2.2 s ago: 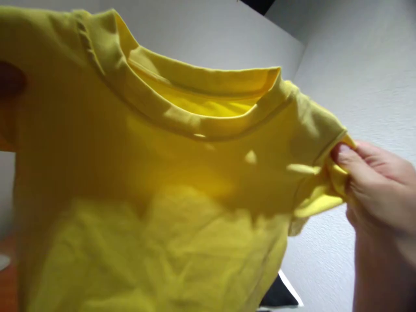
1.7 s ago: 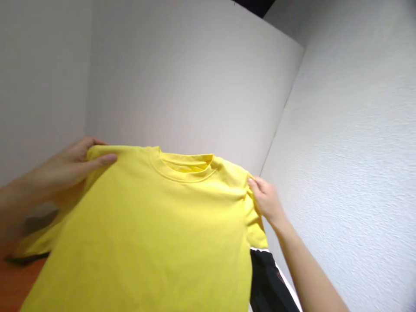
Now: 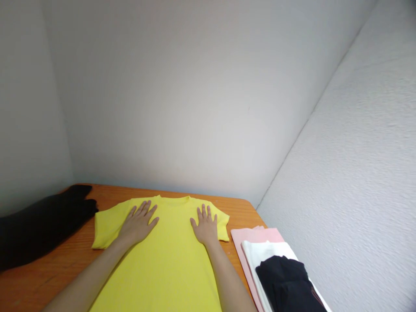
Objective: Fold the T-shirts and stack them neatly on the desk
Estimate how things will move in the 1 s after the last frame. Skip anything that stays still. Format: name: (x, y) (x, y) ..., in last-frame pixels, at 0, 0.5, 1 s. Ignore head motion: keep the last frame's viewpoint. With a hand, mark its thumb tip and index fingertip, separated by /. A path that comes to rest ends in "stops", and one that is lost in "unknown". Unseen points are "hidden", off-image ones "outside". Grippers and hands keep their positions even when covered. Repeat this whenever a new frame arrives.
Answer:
left hand: (157, 219)/(155, 207) (159, 229)/(162, 215) (134, 264)/(132, 241)
right hand: (192, 219)/(199, 209) (184, 224)/(190, 209) (170, 266)/(182, 240)

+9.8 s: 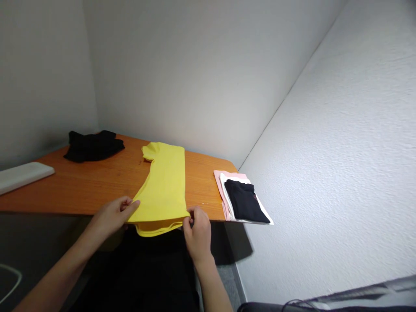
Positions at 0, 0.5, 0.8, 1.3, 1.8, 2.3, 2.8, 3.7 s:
left hand: (141, 203)/(132, 213) (140, 202)/(130, 212) (144, 186)/(139, 195) (140, 199)/(133, 201) (152, 175)/(147, 179) (164, 170)/(165, 166) (163, 175)/(160, 166) (168, 173)/(164, 166)
right hand: (190, 218)/(185, 216) (187, 239)/(182, 218) (192, 230)/(186, 212) (183, 243)/(181, 223) (186, 223)/(189, 210) (165, 185)/(172, 176) (153, 188)/(165, 174) (153, 158)/(160, 147)

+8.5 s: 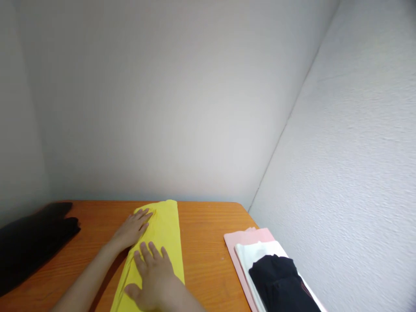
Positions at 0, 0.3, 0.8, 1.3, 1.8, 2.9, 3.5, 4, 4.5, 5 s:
yellow T-shirt: (159, 247) (159, 247) (159, 247) (159, 247) (159, 247) (159, 247) (159, 247) (152, 284) outside outside
left hand: (147, 224)/(151, 214) (151, 229)/(153, 214) (152, 229)/(153, 215) (157, 231)/(161, 220) (149, 286)/(154, 256) outside outside unknown
right hand: (124, 290)/(136, 252) (125, 299)/(136, 256) outside outside outside/(158, 270) outside outside unknown

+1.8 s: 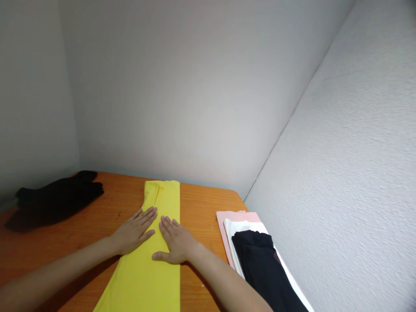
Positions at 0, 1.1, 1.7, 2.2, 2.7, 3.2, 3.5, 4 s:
yellow T-shirt: (151, 247) (151, 247) (151, 247) (144, 263) (139, 276) (150, 255) (149, 260) (149, 260)
left hand: (153, 233)/(158, 216) outside/(131, 291) outside unknown
right hand: (152, 259)/(161, 223) outside/(160, 284) outside unknown

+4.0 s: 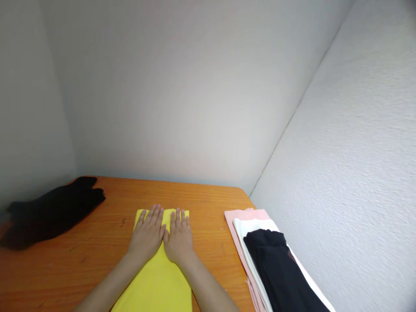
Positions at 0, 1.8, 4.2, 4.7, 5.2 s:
yellow T-shirt: (159, 269) (287, 276) (277, 284) stops
black T-shirt: (53, 211) (53, 211) (53, 211) (92, 206) (144, 272)
left hand: (163, 225)/(163, 211) (241, 218)/(221, 206) (136, 215)/(138, 196) (76, 189)/(78, 189) (125, 228)/(127, 225)
right hand: (165, 229)/(173, 213) (323, 292)/(332, 297) unknown

